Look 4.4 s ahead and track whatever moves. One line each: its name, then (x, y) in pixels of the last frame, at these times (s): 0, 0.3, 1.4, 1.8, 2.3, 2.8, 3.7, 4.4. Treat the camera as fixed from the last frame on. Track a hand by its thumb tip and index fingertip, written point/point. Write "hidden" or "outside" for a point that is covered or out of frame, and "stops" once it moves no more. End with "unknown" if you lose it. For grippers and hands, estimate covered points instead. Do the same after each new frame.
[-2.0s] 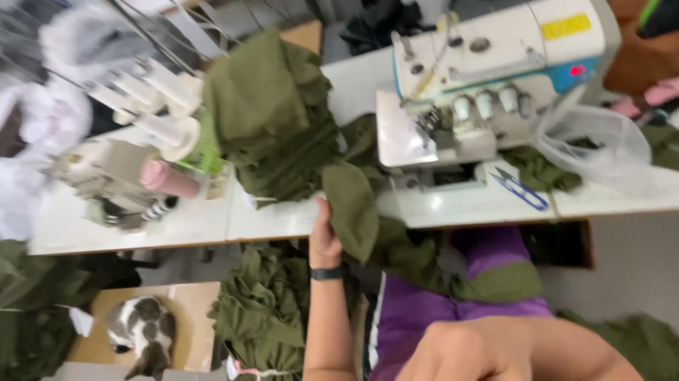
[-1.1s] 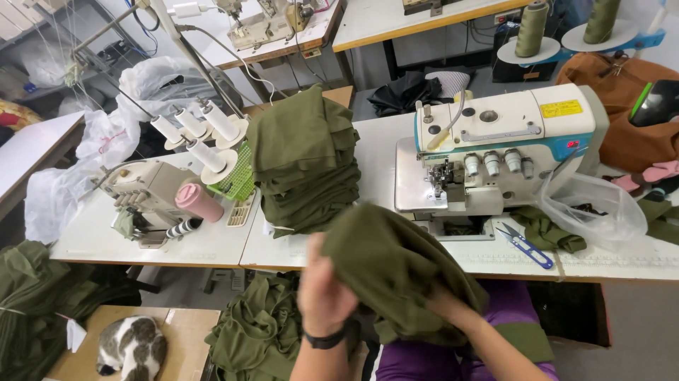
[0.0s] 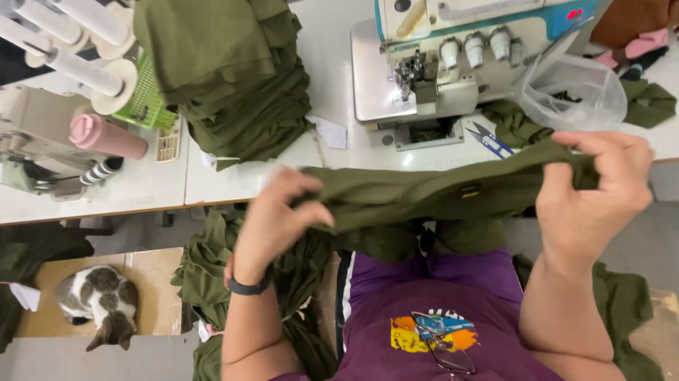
olive green shirt: (430, 199) (425, 202) (445, 247) (424, 246) (423, 248) (426, 246) (415, 189) (402, 201)
left hand: (327, 213)/(323, 192) (400, 312)/(379, 302) (323, 263)/(308, 245) (347, 224)/(345, 221) (384, 217)/(379, 213) (387, 215)/(386, 211) (361, 108)/(367, 110) (377, 129)/(376, 123)
right hand: (566, 169)/(558, 137) (395, 200)/(370, 182) (487, 236)/(481, 234) (425, 215)/(424, 214) (395, 191)/(400, 199) (388, 210)/(382, 204) (488, 218)/(513, 221) (394, 152)/(395, 149)

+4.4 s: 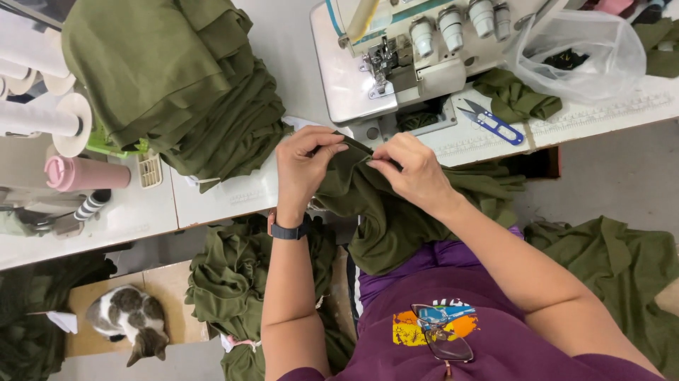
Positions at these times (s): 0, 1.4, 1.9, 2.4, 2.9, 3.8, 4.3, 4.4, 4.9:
olive green shirt: (387, 217) (388, 202) (390, 217) (384, 200) (394, 189) (387, 186) (382, 173) (369, 169) (389, 172)
left hand: (347, 142)/(344, 138) (350, 147)/(346, 150) (350, 160)/(346, 160) (360, 95)/(348, 86) (377, 109)/(373, 96) (365, 94)/(364, 87) (336, 176)/(322, 166) (301, 168)/(293, 154) (377, 122)/(381, 106)
right hand: (372, 160)/(373, 157) (390, 142)/(391, 152) (391, 161)/(388, 160) (376, 133)/(374, 128) (400, 127)/(397, 125) (393, 118)/(391, 115) (391, 113)/(390, 114) stops

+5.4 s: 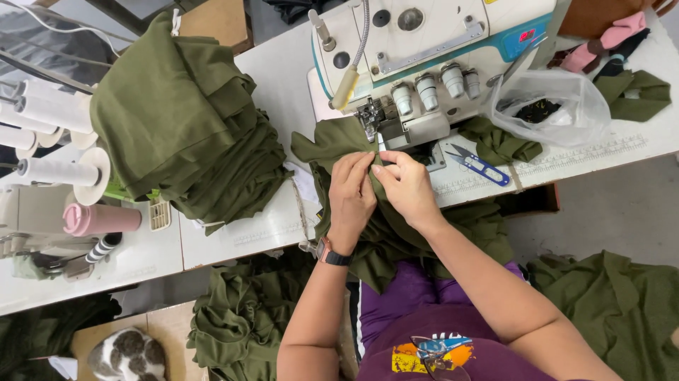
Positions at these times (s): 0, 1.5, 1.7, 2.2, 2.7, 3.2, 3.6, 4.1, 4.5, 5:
olive green shirt: (382, 222) (385, 211) (385, 213) (371, 202) (333, 201) (327, 193) (338, 196) (340, 201) (328, 191) (328, 190)
left hand: (364, 169)/(373, 155) (368, 154)/(372, 138) (366, 148)/(365, 137) (352, 210)/(326, 198) (276, 166)/(268, 147) (378, 214)/(379, 212) (311, 191)/(318, 192) (336, 160)/(338, 167) (393, 231)/(389, 234) (398, 246)/(391, 242)
right hand: (377, 166)/(380, 155) (382, 166)/(379, 162) (384, 165)/(382, 166) (401, 211)/(404, 215) (411, 270)/(436, 268) (412, 226)/(410, 221) (380, 195)/(381, 186) (384, 186)/(381, 182) (386, 205)/(376, 189) (390, 227)/(385, 224)

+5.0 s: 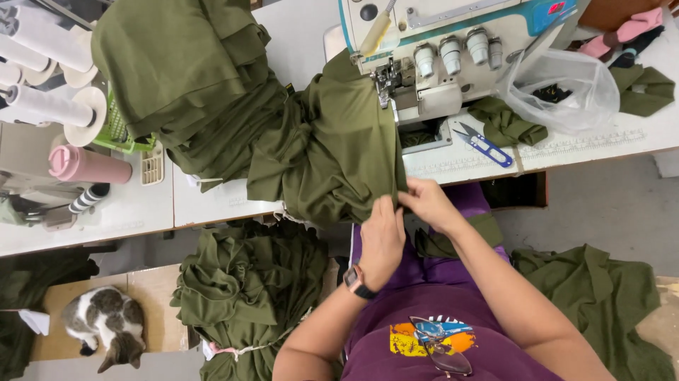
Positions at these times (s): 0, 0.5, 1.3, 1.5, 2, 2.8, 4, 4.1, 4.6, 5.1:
olive green shirt: (334, 148) (350, 172) (350, 176) (347, 172) (341, 173) (327, 151) (318, 139) stops
left hand: (399, 209)/(393, 204) (411, 284)/(420, 274) (417, 291)/(428, 283) (412, 288)/(423, 280) (408, 293)/(423, 294) (383, 259)/(391, 265) (386, 153)/(389, 159) (389, 153)/(392, 152) (390, 143)/(392, 141) (387, 136)/(392, 134)
right hand: (391, 192)/(387, 189) (413, 261)/(409, 257) (427, 259)/(418, 253) (426, 258)/(415, 250) (419, 190)/(406, 185) (379, 153)/(370, 138) (383, 159)/(376, 151) (387, 163)/(381, 154) (473, 162)/(464, 154) (529, 139)/(521, 131)

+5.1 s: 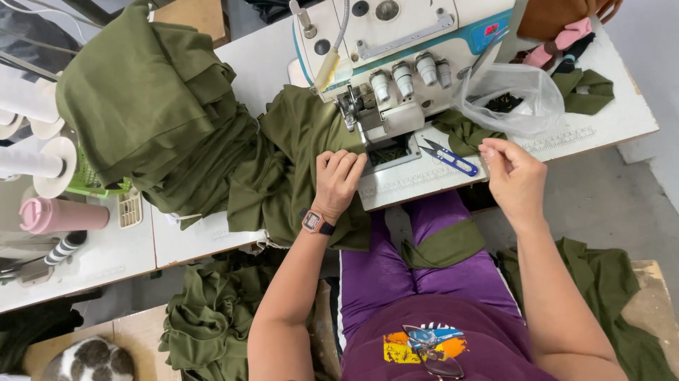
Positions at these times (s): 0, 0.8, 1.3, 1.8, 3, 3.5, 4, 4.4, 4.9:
clear plastic tub: (511, 101) (511, 101) (507, 98) (506, 98) (508, 92) (496, 100) (499, 98) stops
right hand: (491, 149)/(483, 142) (533, 127)/(526, 121) (546, 99)/(529, 96) (526, 117)/(501, 120) (505, 127)/(508, 130) (503, 114)/(505, 102) (504, 114)/(500, 114) (511, 109)/(514, 105) (520, 105)/(513, 98)

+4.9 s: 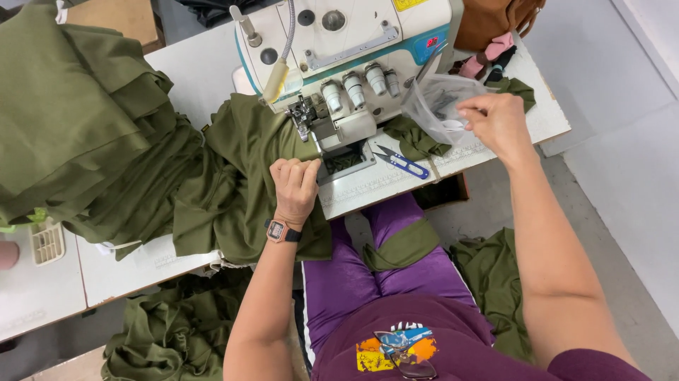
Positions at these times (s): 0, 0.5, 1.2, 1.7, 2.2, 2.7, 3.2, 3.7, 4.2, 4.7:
olive green shirt: (246, 178) (241, 183) (236, 196) (232, 194) (227, 194) (227, 197) (235, 188) (229, 187) (233, 189) (239, 185)
small white label: (458, 119) (459, 122) (402, 169) (376, 168) (347, 159) (299, 157) (302, 153) (300, 153) (301, 153) hidden
left hand: (308, 167)/(318, 161) (307, 168)/(317, 162) (298, 158)/(300, 159) (292, 157)/(299, 153) (288, 144)/(289, 148) (288, 141)/(286, 145) (295, 139)/(295, 144) (292, 139)/(290, 142) (298, 137)/(297, 141) (302, 148)/(305, 151)
right hand: (461, 113)/(454, 106) (467, 124)/(460, 127) (414, 167)/(409, 170) (396, 168)/(380, 173) (363, 154)/(351, 161) (309, 150)/(302, 156) (309, 148)/(305, 152) (314, 154)/(305, 155) (320, 157)/(305, 156) (337, 175)/(310, 156)

